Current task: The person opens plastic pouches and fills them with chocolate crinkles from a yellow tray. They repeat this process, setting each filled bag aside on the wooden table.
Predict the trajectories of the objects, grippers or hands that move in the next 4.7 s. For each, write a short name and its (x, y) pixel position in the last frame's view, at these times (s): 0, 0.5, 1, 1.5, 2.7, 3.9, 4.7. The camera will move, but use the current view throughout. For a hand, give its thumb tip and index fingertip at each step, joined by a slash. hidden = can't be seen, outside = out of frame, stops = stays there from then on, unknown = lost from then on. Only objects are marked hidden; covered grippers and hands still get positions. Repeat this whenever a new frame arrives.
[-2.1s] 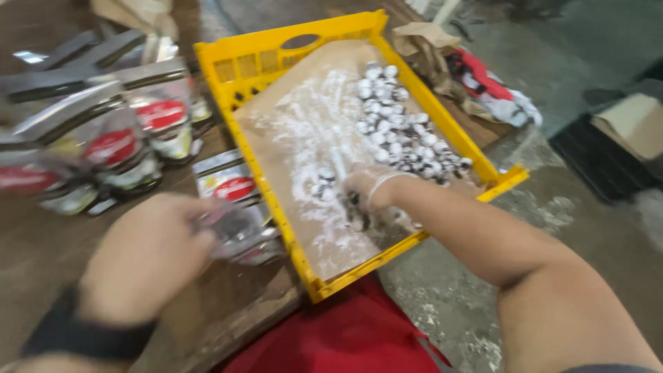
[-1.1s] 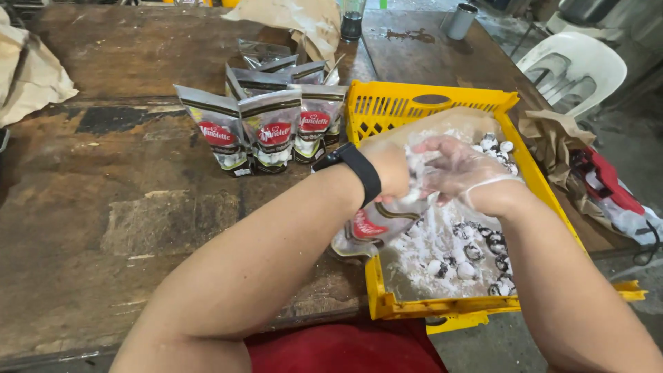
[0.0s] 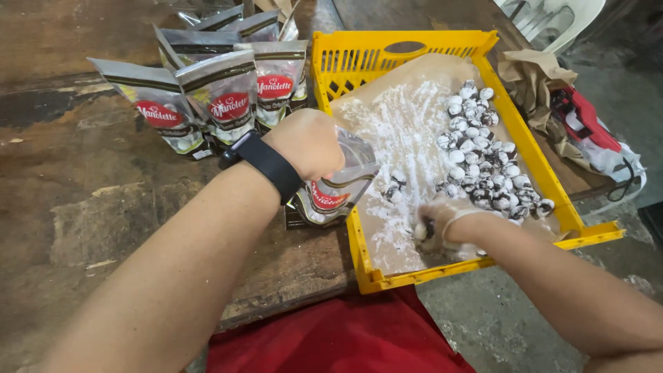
Manolette plastic pouch: (334, 186) (329, 186) (332, 188) (331, 190) (304, 163) (311, 167) (300, 166)
handful of chocolate crinkles: (427, 228) (425, 231) (408, 245) (403, 142) hidden hidden hidden
handful of chocolate crinkles: (394, 190) (394, 190) (394, 190) (394, 190) (380, 185) hidden hidden
left hand: (323, 169)/(314, 170) (325, 165)/(316, 169) (322, 168)/(317, 167) (334, 165)/(328, 170) (310, 128)/(307, 146) (311, 134)/(306, 151) (293, 136)/(289, 150)
right hand: (437, 244)/(421, 226) (431, 249)/(422, 230) (417, 262)/(398, 239) (406, 159)/(390, 127) (390, 196)/(383, 182) (448, 206)/(434, 185) (361, 117)/(363, 81)

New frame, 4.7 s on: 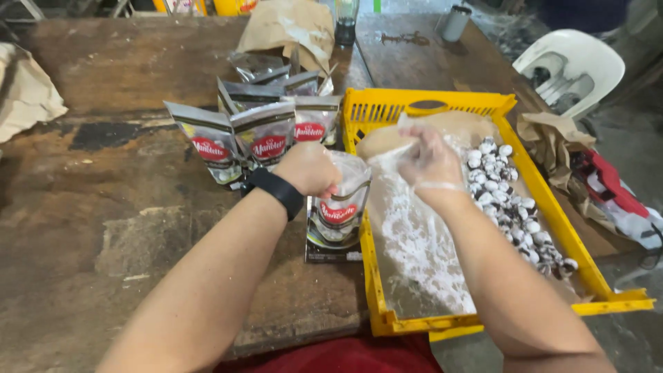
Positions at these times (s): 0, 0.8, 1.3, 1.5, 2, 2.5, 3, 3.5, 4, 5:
Manolette plastic pouch: (339, 205) (336, 207) (332, 217) (318, 220) (319, 228) (326, 231) (326, 232) (329, 235) (332, 236) (359, 222)
left hand: (335, 178)/(331, 190) (329, 201)/(314, 156) (314, 199)/(317, 194) (294, 194)/(300, 190) (300, 200)/(304, 195) (314, 209)/(316, 199) (315, 209)/(318, 202) (317, 209)/(320, 204) (324, 212)/(327, 206) (335, 210)/(338, 208)
right hand: (398, 167)/(402, 136) (367, 201)/(361, 190) (363, 211)/(358, 203) (360, 211)/(354, 205) (354, 219)/(345, 207) (361, 217)/(349, 200) (358, 216)/(345, 198) (357, 216)/(344, 205) (352, 219)/(338, 206) (362, 213)/(358, 210)

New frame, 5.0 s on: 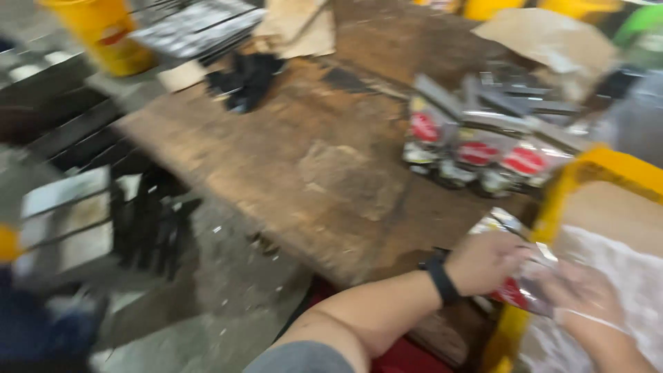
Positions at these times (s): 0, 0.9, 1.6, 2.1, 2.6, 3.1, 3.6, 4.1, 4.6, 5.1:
Manolette plastic pouch: (523, 282) (478, 226) (440, 168) stops
Manolette plastic pouch: (497, 228) (497, 228) (487, 261) (488, 238) (494, 277) (506, 250) (499, 254) (462, 242) (474, 262) (464, 250)
left hand: (525, 253)/(525, 254) (456, 184)/(460, 189) (466, 303)/(487, 275) (471, 252)/(469, 256) (528, 329)/(529, 334) (488, 235)/(501, 226) (524, 258)/(526, 256) (525, 266)/(538, 273) (520, 263)/(521, 262) (509, 256)/(520, 264)
right hand: (540, 277)/(535, 270) (546, 275)/(548, 282) (539, 271)/(543, 263) (546, 267)/(544, 266) (537, 286)/(529, 256) (550, 286)/(554, 245) (546, 278)/(545, 252) (542, 273)/(531, 267) (531, 275)/(532, 265) (530, 272)/(518, 271)

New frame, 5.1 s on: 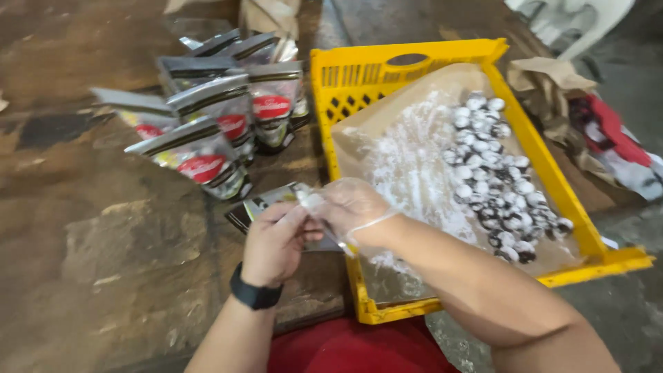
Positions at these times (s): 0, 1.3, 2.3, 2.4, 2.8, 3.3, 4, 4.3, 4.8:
Manolette plastic pouch: (285, 212) (315, 243) (317, 236) (317, 236) (321, 239) (323, 249) (330, 262) (328, 256) (317, 258)
left hand: (296, 208)/(308, 207) (330, 225)/(319, 217) (322, 223)/(332, 219) (322, 224)/(334, 221) (322, 226)/(334, 224) (318, 223)/(318, 214) (329, 238)/(336, 237) (333, 241)/(331, 246) (328, 229)/(336, 233)
right hand: (314, 211)/(308, 216) (316, 205)/(309, 198) (322, 203)/(320, 198) (321, 204)/(319, 202) (323, 206)/(320, 205) (320, 218)/(310, 208) (320, 208)/(309, 196) (324, 210)/(329, 212) (323, 209)/(328, 218)

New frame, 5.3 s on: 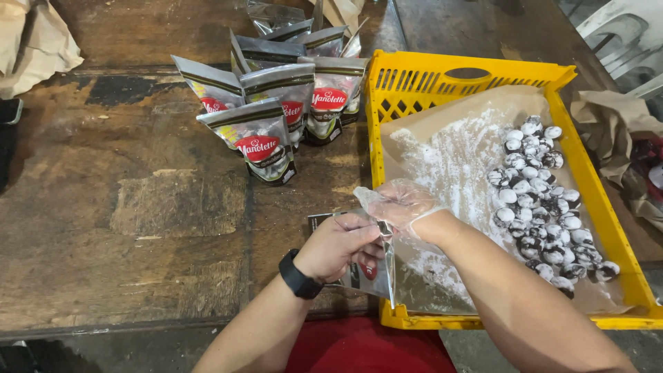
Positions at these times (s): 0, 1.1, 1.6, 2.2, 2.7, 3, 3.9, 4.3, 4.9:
Manolette plastic pouch: (365, 259) (376, 263) (376, 260) (345, 227) (314, 219) (316, 182) (313, 217) (309, 182) (323, 187)
left hand: (374, 230)/(382, 233) (373, 235)/(381, 234) (376, 238)/(387, 233) (359, 224)/(361, 209) (369, 228)/(366, 219) (372, 227)/(359, 202) (364, 220)/(355, 224) (346, 206)/(335, 214) (369, 221)/(359, 207)
right hand: (372, 207)/(375, 211) (370, 213)/(367, 211) (374, 208)/(369, 204) (354, 211)/(354, 178) (369, 219)/(362, 219) (369, 212)/(366, 218) (373, 206)/(377, 205) (368, 214)/(357, 186) (357, 210)/(347, 193)

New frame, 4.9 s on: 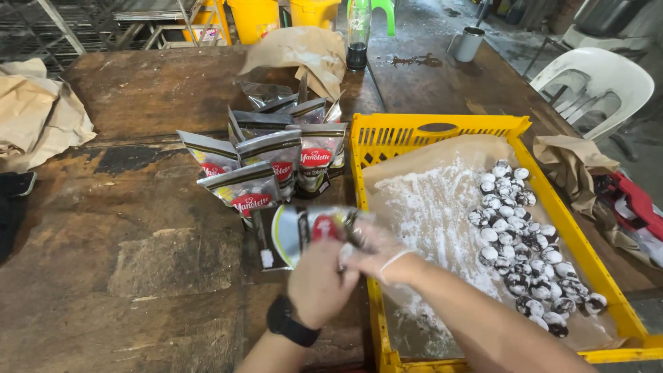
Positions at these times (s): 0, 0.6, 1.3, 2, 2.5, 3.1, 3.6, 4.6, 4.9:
Manolette plastic pouch: (309, 234) (327, 223) (322, 221) (328, 223) (454, 230) (470, 233) (440, 238) (440, 242) (434, 239)
handful of chocolate crinkles: hidden hidden hidden hidden hidden hidden (565, 294) (492, 193) (479, 193)
left hand: (353, 263)/(343, 250) (281, 235)/(271, 243) (266, 229)/(257, 225) (253, 231)/(260, 231) (454, 196)/(445, 192) (458, 205)/(455, 209) (435, 197)/(430, 199) (455, 211)/(451, 217) (451, 206)/(447, 214)
right hand: (342, 254)/(333, 238) (386, 216)/(388, 213) (382, 220)/(376, 223) (397, 223)/(391, 219) (463, 246)/(462, 232) (559, 247)/(560, 241) (548, 314)/(554, 281) (495, 175)/(500, 161) (495, 182)/(483, 185)

